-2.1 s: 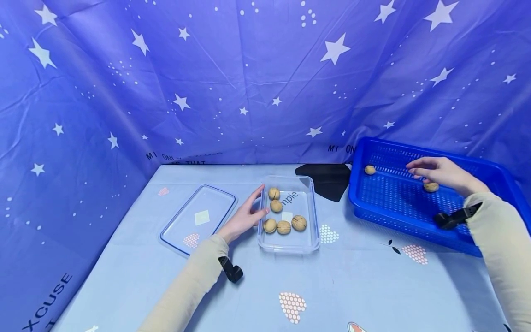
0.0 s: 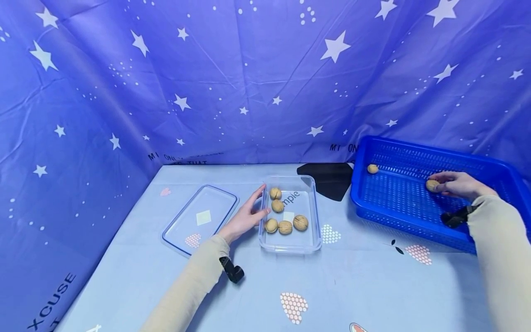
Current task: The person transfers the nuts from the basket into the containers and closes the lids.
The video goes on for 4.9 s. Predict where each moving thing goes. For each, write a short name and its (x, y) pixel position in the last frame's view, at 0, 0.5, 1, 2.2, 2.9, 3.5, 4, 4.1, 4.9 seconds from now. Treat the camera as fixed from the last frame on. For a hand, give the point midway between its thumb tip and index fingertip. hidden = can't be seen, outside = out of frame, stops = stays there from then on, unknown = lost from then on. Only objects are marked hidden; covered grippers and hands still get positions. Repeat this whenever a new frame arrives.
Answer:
large walnut: hidden (430, 190) (425, 184) (411, 170) (390, 167) (366, 176) (347, 184) (342, 186) (313, 198)

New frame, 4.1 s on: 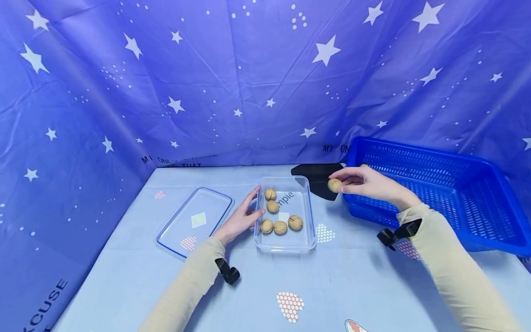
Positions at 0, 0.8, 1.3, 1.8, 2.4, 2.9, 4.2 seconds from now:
large walnut: (335, 185) (306, 198) (291, 203) (278, 218) stops
right hand: (339, 185) (310, 198) (295, 204) (294, 204) (306, 197) (319, 189) (361, 164)

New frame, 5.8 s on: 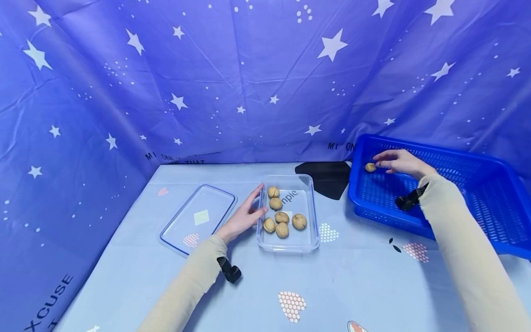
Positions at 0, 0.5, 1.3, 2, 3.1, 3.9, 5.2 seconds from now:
small walnut: (370, 167) (370, 167) (366, 176) (368, 165) (359, 161) (332, 175) (298, 203)
right hand: (379, 161) (377, 167) (372, 176) (375, 164) (366, 158) (337, 174) (302, 203)

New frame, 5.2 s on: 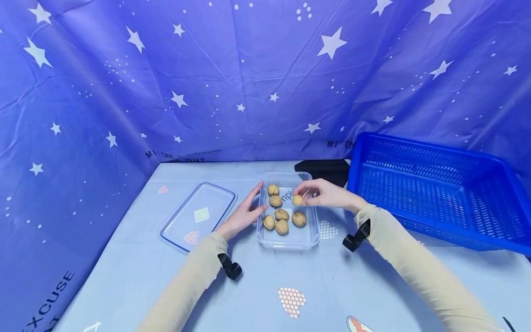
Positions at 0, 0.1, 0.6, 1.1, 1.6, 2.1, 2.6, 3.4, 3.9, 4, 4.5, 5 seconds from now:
small walnut: (298, 200) (297, 200) (284, 189) stops
left hand: (268, 194) (269, 194) (268, 194) (245, 190) (214, 188) (188, 188) (180, 195) (183, 199) (183, 199) unknown
right hand: (302, 201) (302, 200) (303, 194) (298, 195) (282, 200) (269, 204) (255, 205) (225, 212) (218, 212) (218, 212) (224, 214) (227, 214)

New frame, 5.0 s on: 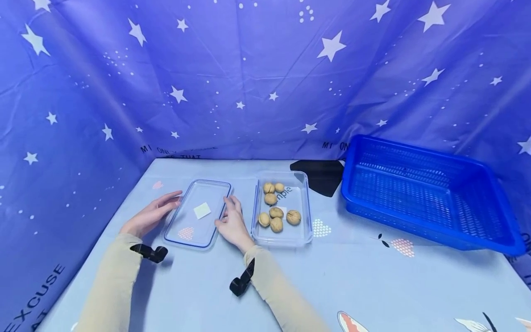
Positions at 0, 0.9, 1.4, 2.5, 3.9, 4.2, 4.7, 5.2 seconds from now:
clear lid with blue rim: (200, 213) (195, 205) (204, 197) (257, 197) (283, 174) (283, 165) (284, 159) (285, 166)
left hand: (180, 199) (172, 192) (180, 186) (231, 191) (252, 173) (252, 168) (250, 168) (251, 179)
right hand: (223, 210) (227, 198) (236, 189) (285, 186) (317, 172) (320, 166) (325, 163) (326, 172)

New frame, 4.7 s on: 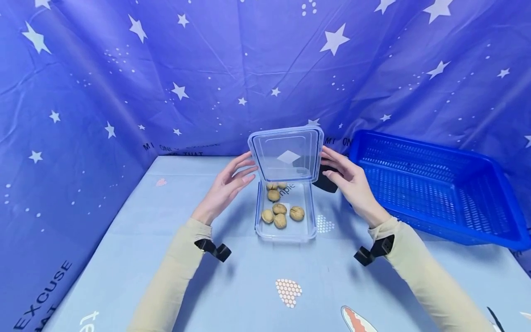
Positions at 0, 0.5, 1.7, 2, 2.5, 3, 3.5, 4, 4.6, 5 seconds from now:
clear lid with blue rim: (287, 156) (288, 163) (287, 193) (286, 198) stops
left hand: (253, 165) (253, 176) (260, 192) (260, 198) (263, 201) (262, 201) (262, 201) (261, 200) (262, 200) (259, 196)
right hand: (329, 159) (329, 169) (321, 190) (317, 196) (317, 198) (318, 199) (323, 196) (316, 191) (314, 186) (313, 187)

